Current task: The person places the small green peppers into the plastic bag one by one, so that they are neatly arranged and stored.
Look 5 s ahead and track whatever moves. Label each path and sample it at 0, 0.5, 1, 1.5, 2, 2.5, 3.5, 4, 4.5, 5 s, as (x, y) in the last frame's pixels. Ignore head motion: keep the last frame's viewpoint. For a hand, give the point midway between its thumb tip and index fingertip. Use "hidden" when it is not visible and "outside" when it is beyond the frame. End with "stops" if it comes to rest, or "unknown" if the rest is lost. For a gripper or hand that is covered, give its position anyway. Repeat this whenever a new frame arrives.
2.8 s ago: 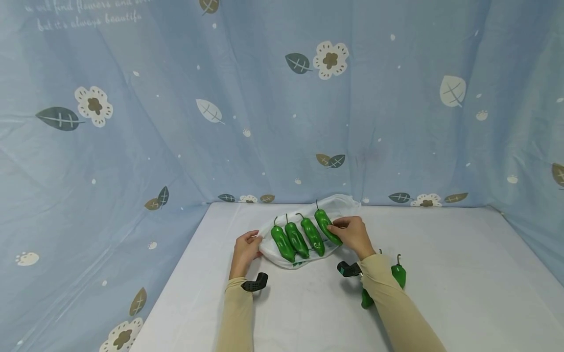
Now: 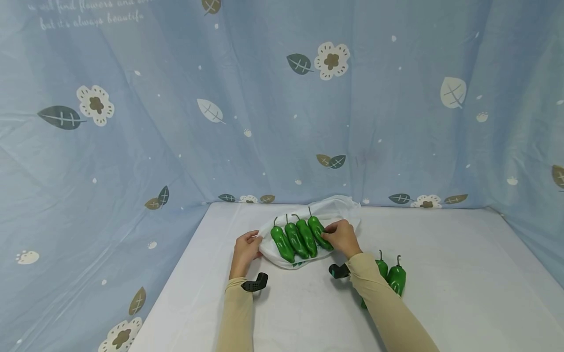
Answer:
right hand: (322, 235) (324, 233) (325, 232) (326, 230) (332, 229) (346, 234) (387, 250) (401, 259) (407, 269) (406, 274)

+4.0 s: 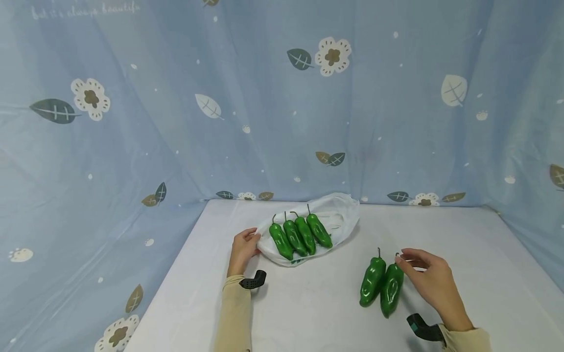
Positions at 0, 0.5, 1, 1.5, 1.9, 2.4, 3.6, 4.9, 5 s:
small green pepper: (391, 287) (391, 287) (391, 287) (399, 283) (404, 282) (411, 281) (414, 270) (390, 244) (389, 241)
right hand: (399, 257) (405, 267) (404, 272) (400, 277) (400, 278) (402, 278) (410, 273) (397, 249) (395, 246)

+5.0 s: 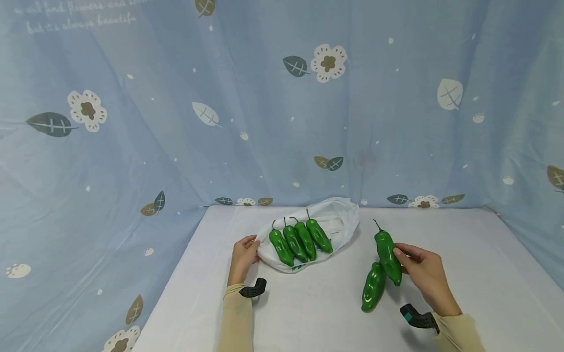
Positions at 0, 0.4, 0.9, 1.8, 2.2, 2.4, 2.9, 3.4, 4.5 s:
small green pepper: (389, 256) (380, 247) (373, 239) (360, 228) (352, 225) (348, 224) (342, 224) (337, 222) (332, 226)
right hand: (396, 250) (387, 241) (379, 232) (365, 221) (357, 218) (353, 217) (346, 216) (340, 215) (336, 220)

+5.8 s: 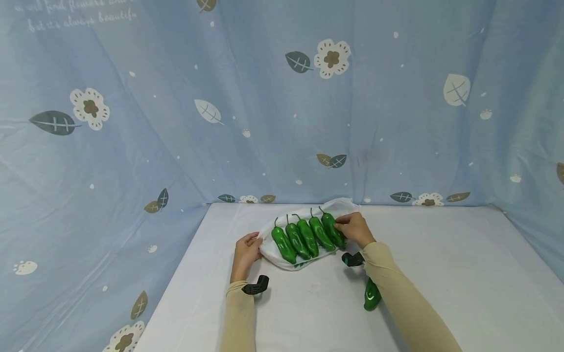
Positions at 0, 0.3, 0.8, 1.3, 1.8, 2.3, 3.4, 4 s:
right hand: (335, 225) (334, 226) (334, 226) (339, 222) (346, 218) (352, 218) (381, 234) (389, 247)

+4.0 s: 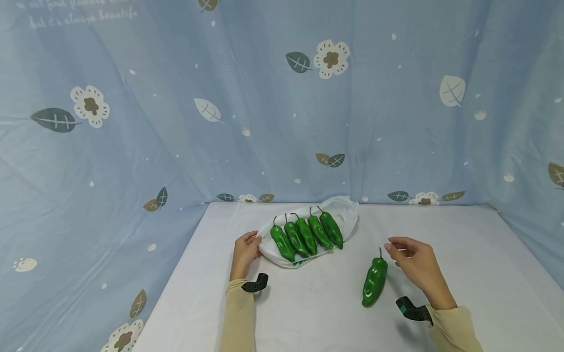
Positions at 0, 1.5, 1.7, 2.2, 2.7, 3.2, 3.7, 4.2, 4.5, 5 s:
small green pepper: (375, 281) (375, 281) (375, 281) (373, 280) (373, 278) (370, 277) (365, 278) (364, 278) (366, 275) (370, 269)
right hand: (387, 245) (388, 270) (386, 271) (383, 269) (381, 269) (375, 268) (367, 268) (366, 269) (369, 266) (372, 260)

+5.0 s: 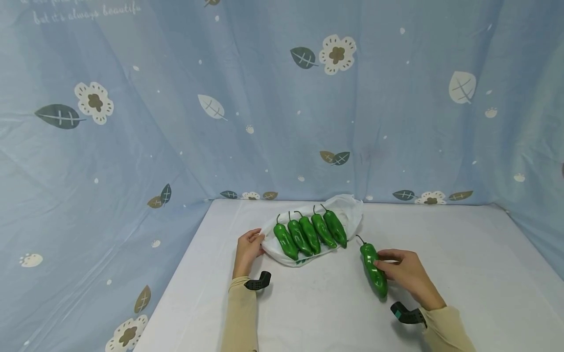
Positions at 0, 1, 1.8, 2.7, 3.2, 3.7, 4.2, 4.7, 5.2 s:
small green pepper: (374, 270) (370, 250) (363, 231) (355, 222) (352, 219) (350, 219) (349, 220) stops
right hand: (376, 260) (372, 243) (365, 224) (357, 215) (353, 212) (352, 212) (351, 214) (350, 216) (348, 218)

